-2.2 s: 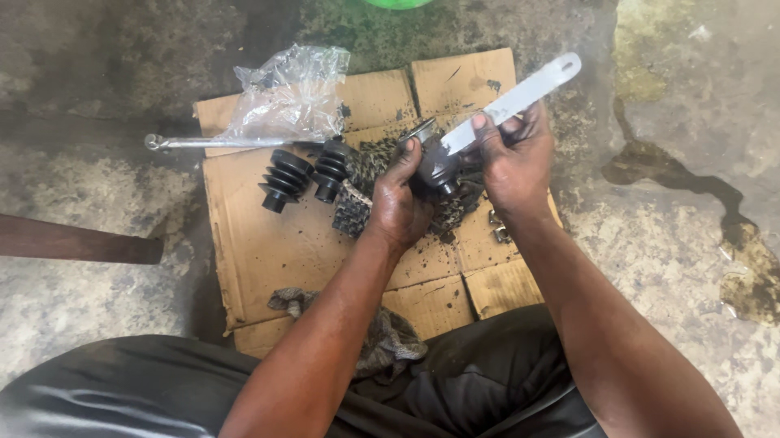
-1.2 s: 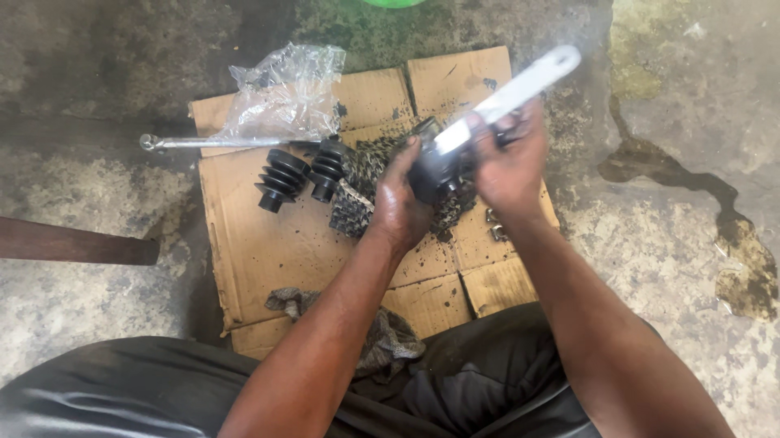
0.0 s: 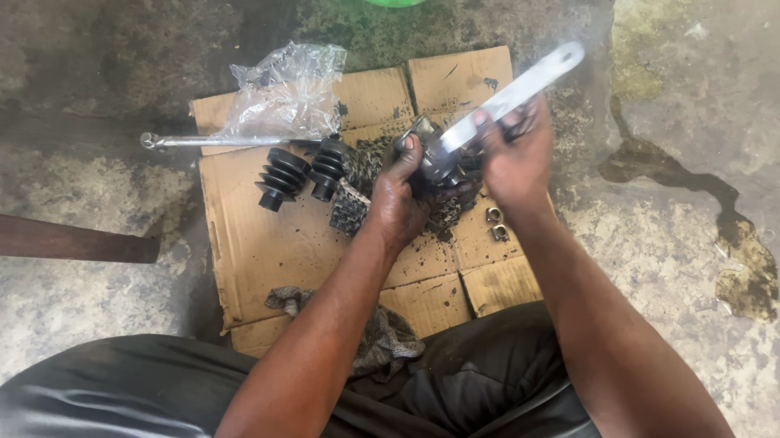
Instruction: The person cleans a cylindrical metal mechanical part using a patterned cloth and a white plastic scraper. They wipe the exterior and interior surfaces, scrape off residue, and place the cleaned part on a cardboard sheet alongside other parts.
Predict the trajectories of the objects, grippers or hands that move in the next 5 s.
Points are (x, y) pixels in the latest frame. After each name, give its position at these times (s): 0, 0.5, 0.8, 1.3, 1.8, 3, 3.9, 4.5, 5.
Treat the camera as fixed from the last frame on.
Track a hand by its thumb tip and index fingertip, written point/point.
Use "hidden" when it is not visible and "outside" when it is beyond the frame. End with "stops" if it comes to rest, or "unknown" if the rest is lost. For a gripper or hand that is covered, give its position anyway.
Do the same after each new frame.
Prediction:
cylindrical metal joint housing: (431, 158) (424, 154) (430, 156) (430, 159) (419, 152) (414, 149) (417, 166) stops
flat pale scraper blade: (512, 97) (490, 109) (510, 99) (492, 105) (499, 111) (507, 102) (487, 107) (481, 113) (501, 98)
left hand: (412, 139)/(421, 130) (405, 133)/(414, 129) (410, 131)/(424, 126) (398, 134)/(435, 130) (396, 121)/(416, 118) (383, 117)/(424, 125) (386, 116)/(438, 142) (383, 119)/(433, 145) (382, 115)/(431, 142)
right hand: (475, 114)/(491, 96) (464, 125)/(483, 102) (477, 108)/(497, 92) (462, 121)/(483, 95) (464, 136)/(483, 105) (470, 140)/(492, 101) (459, 139)/(471, 117) (453, 148)/(463, 128) (457, 139)/(472, 118)

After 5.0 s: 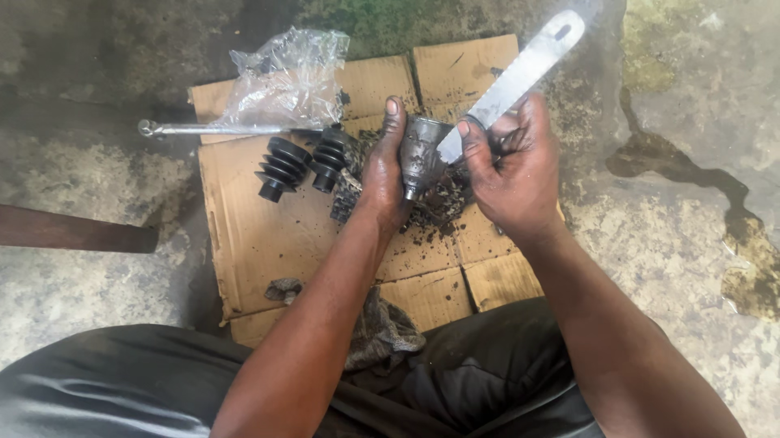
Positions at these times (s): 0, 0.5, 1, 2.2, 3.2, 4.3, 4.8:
cylindrical metal joint housing: (422, 155) (421, 144) (425, 152) (419, 152) (400, 142) (406, 139) (407, 138)
flat pale scraper blade: (511, 88) (520, 83) (530, 80) (533, 79) (513, 131) (502, 132) (518, 127)
left hand: (386, 104)/(437, 133) (364, 101)/(428, 123) (392, 100)/(444, 129) (365, 107)/(433, 126) (341, 107)/(409, 118) (348, 101)/(396, 83) (350, 103)/(392, 80)
right hand: (464, 129)/(480, 108) (478, 122)/(494, 92) (481, 111)/(504, 95) (491, 106)/(510, 88) (475, 134)/(470, 110) (480, 131)/(472, 128) (491, 123)/(483, 124)

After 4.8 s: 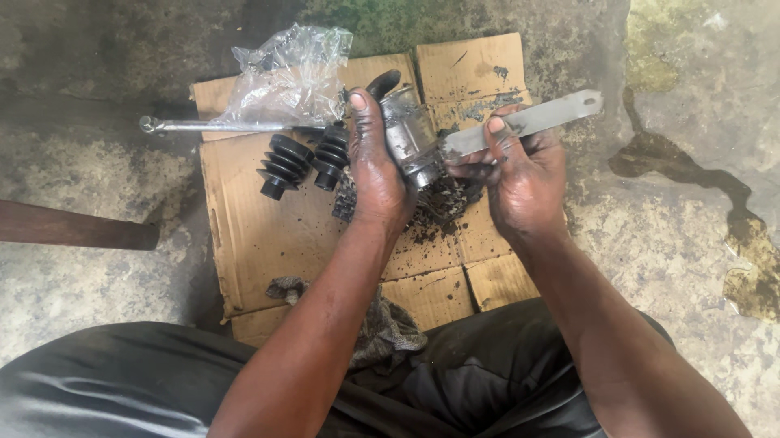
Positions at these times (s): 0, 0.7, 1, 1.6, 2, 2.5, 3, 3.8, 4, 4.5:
cylindrical metal joint housing: (409, 135) (411, 138) (418, 137) (429, 124) (428, 122) (426, 128) (427, 118) (425, 122) (420, 116) (435, 127)
flat pale scraper blade: (522, 124) (526, 126) (544, 119) (556, 111) (543, 113) (551, 106) (545, 108) (559, 103) (507, 129) (539, 110)
left hand: (352, 98)/(395, 76) (363, 99)/(395, 90) (376, 107)/(411, 95) (405, 117)/(400, 74) (411, 114)/(395, 72) (426, 118)/(415, 95) (404, 117)/(417, 102) (424, 115)/(414, 95) (417, 113)/(404, 94) (434, 122)/(426, 106)
right hand: (495, 120)/(487, 121) (485, 128)/(484, 119) (499, 122)/(495, 118) (513, 113)/(516, 106) (498, 117)/(501, 110) (503, 117)/(507, 109) (491, 122)/(497, 113) (505, 117)/(515, 107) (463, 142)/(468, 130) (492, 126)/(500, 115)

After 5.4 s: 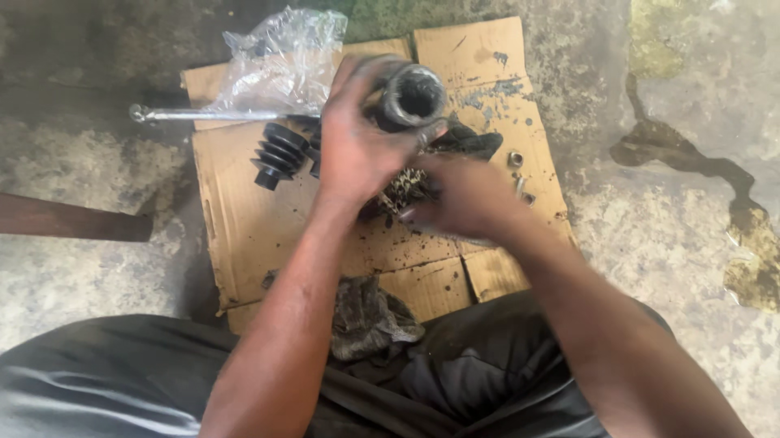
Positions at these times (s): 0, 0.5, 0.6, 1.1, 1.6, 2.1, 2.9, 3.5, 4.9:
cylindrical metal joint housing: (411, 99) (389, 82) (392, 82) (407, 118) (454, 122) (400, 89) (537, 59) (442, 90) (437, 112)
flat pale scraper blade: (490, 181) (465, 227) stops
black-and-white patterned cloth: (407, 187) (457, 143) (459, 140) (430, 110) (490, 155) (447, 133) (484, 116) (431, 131) (440, 130)
left hand: (444, 123)/(406, 64) (381, 75)/(361, 42) (382, 76)/(363, 44) (415, 110)/(416, 85) (436, 120)/(440, 85) (388, 90)/(369, 69) (439, 167)/(430, 114) (373, 91)/(364, 79) (430, 106)/(396, 73)
right hand: (415, 214)/(420, 173) (515, 110)/(503, 107) (535, 83)/(534, 68) (433, 120)/(440, 70) (517, 85)/(510, 101) (478, 151)/(470, 95) (493, 103)/(529, 59) (437, 141)/(459, 80) (482, 97)/(456, 84)

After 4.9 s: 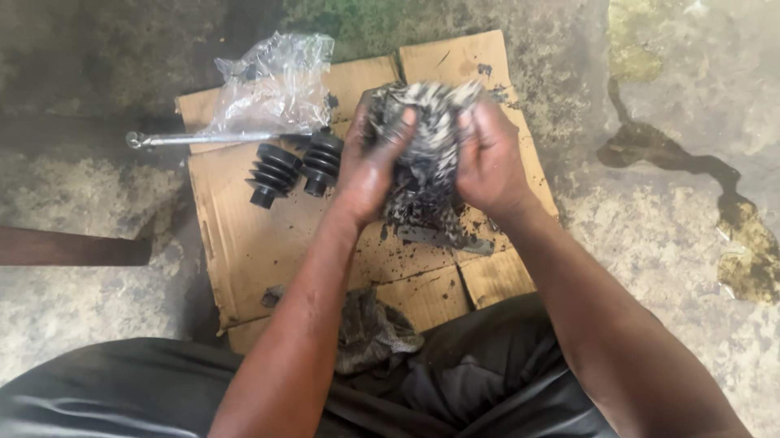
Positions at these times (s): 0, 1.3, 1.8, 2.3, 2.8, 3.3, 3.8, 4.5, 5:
cylindrical metal joint housing: (424, 128) (443, 129) (449, 122) (485, 101) (425, 113) (458, 140) (408, 109) (440, 151) (405, 128)
black-and-white patterned cloth: (427, 146) (445, 141) (442, 176) (468, 172) (459, 140) (498, 98) (449, 126) (471, 223) (444, 146)
left hand: (417, 123)/(384, 93) (440, 138)/(412, 85) (431, 143)/(422, 120) (430, 133)/(428, 112) (438, 132)/(405, 84) (465, 165)/(444, 100) (385, 102)/(367, 90) (438, 139)/(421, 115) (373, 98)/(385, 108)
right hand: (465, 112)/(440, 101) (460, 126)/(459, 106) (460, 180)/(446, 139) (521, 149)/(492, 128) (470, 123)/(462, 115) (504, 85)/(495, 90) (488, 137)/(480, 78) (493, 113)/(480, 131) (427, 158)/(438, 98)

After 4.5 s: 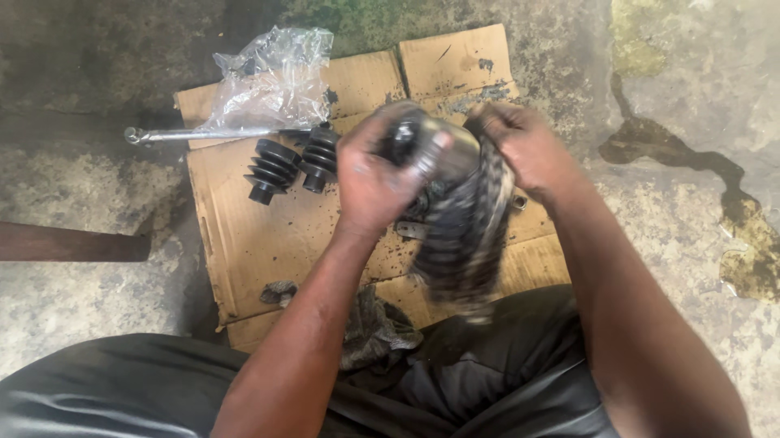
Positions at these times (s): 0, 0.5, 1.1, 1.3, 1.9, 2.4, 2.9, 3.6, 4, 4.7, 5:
cylindrical metal joint housing: (436, 146) (401, 123) (399, 114) (409, 125) (422, 146) (405, 113) (344, 98) (380, 113) (399, 126) (420, 152) (379, 120)
black-and-white patterned cloth: (468, 219) (439, 141) (428, 166) (446, 165) (444, 185) (426, 187) (448, 137) (481, 155) (465, 151) (445, 195) (465, 154)
left hand: (434, 133)/(416, 110) (368, 93)/(380, 103) (348, 90)/(373, 105) (357, 89)/(370, 104) (396, 110)/(390, 100) (371, 104)/(367, 98) (297, 91)/(299, 90) (339, 92)/(335, 92) (366, 97)/(356, 98) (432, 141)/(419, 119) (346, 89)/(341, 85)
right hand: (490, 108)/(477, 126) (423, 154)/(434, 92) (453, 161)/(435, 150) (466, 154)/(456, 115) (461, 147)/(467, 143) (449, 140)/(444, 123) (496, 136)/(486, 120) (529, 146)/(523, 117) (505, 151)/(482, 117) (467, 147)/(458, 146) (501, 128)/(496, 111)

